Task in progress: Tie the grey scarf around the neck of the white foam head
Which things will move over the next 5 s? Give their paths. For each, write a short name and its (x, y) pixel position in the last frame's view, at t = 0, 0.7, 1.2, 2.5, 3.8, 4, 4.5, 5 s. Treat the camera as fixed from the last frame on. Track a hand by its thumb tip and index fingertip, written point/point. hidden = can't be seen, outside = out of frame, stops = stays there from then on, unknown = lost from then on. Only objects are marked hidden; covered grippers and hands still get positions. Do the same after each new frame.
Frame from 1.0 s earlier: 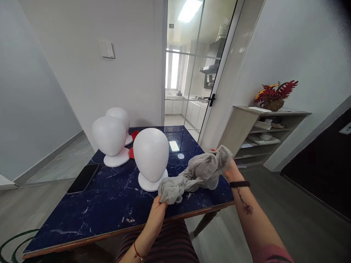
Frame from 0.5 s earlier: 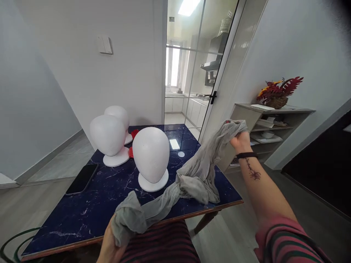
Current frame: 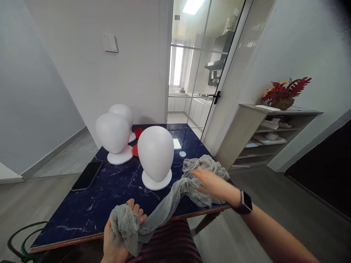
grey scarf: (184, 186) (178, 223) (167, 211) (188, 166) (195, 165) (194, 167) (188, 184) (148, 197)
left hand: (122, 208)/(127, 206) (122, 244)/(141, 221) unknown
right hand: (192, 204)/(180, 182) (188, 220)/(185, 226) (209, 225)/(196, 215) unknown

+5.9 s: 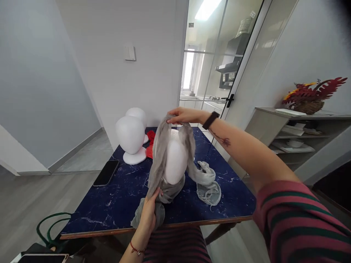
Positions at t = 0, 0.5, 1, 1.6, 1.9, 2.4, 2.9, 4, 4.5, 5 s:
grey scarf: (162, 172) (169, 187) (170, 187) (176, 195) (179, 198) (186, 193) (169, 188) (159, 184) (161, 193) (176, 198)
left hand: (160, 188)/(161, 191) (158, 187)/(156, 180) (162, 190)/(154, 187) (178, 192)/(178, 195) (174, 189)/(174, 188) (175, 194)/(175, 190) (173, 206)/(167, 193) (156, 181)/(156, 180) (159, 192)/(150, 186) (167, 208)/(175, 193)
right hand: (168, 124)/(173, 124) (175, 130)/(179, 130) unknown

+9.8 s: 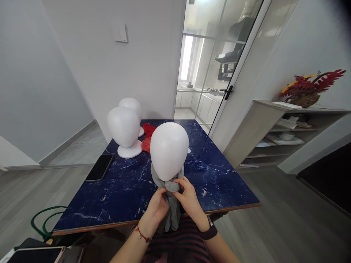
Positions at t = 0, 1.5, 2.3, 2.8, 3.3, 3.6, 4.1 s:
left hand: (170, 189)/(168, 185) (171, 190)/(172, 190) (168, 192)/(164, 188) (172, 182)/(172, 183) (168, 184)/(166, 189) (171, 188)/(167, 189) (154, 183)/(154, 167)
right hand: (173, 190)/(171, 184) (192, 160)/(193, 162) (191, 194)/(190, 194) (181, 180)/(182, 185) (180, 180)/(180, 183) (177, 186)/(180, 181) (188, 166)/(186, 160)

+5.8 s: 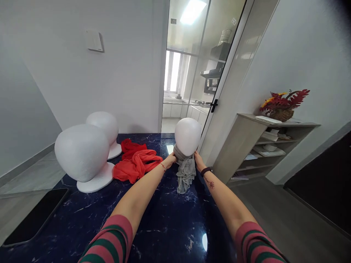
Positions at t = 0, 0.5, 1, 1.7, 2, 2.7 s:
grey scarf: (185, 168) (185, 166) (186, 162) (180, 153) (178, 151) (180, 161)
left hand: (179, 161)/(180, 151) (177, 159)/(178, 148) (187, 182)/(190, 172) (169, 189)/(170, 172) (165, 202)/(169, 180) (119, 202)/(121, 203)
right hand: (193, 152)/(190, 149) (193, 148)/(190, 147) (187, 170)/(194, 165) (177, 158)/(192, 153) (176, 156)/(190, 150) (144, 200)/(143, 196)

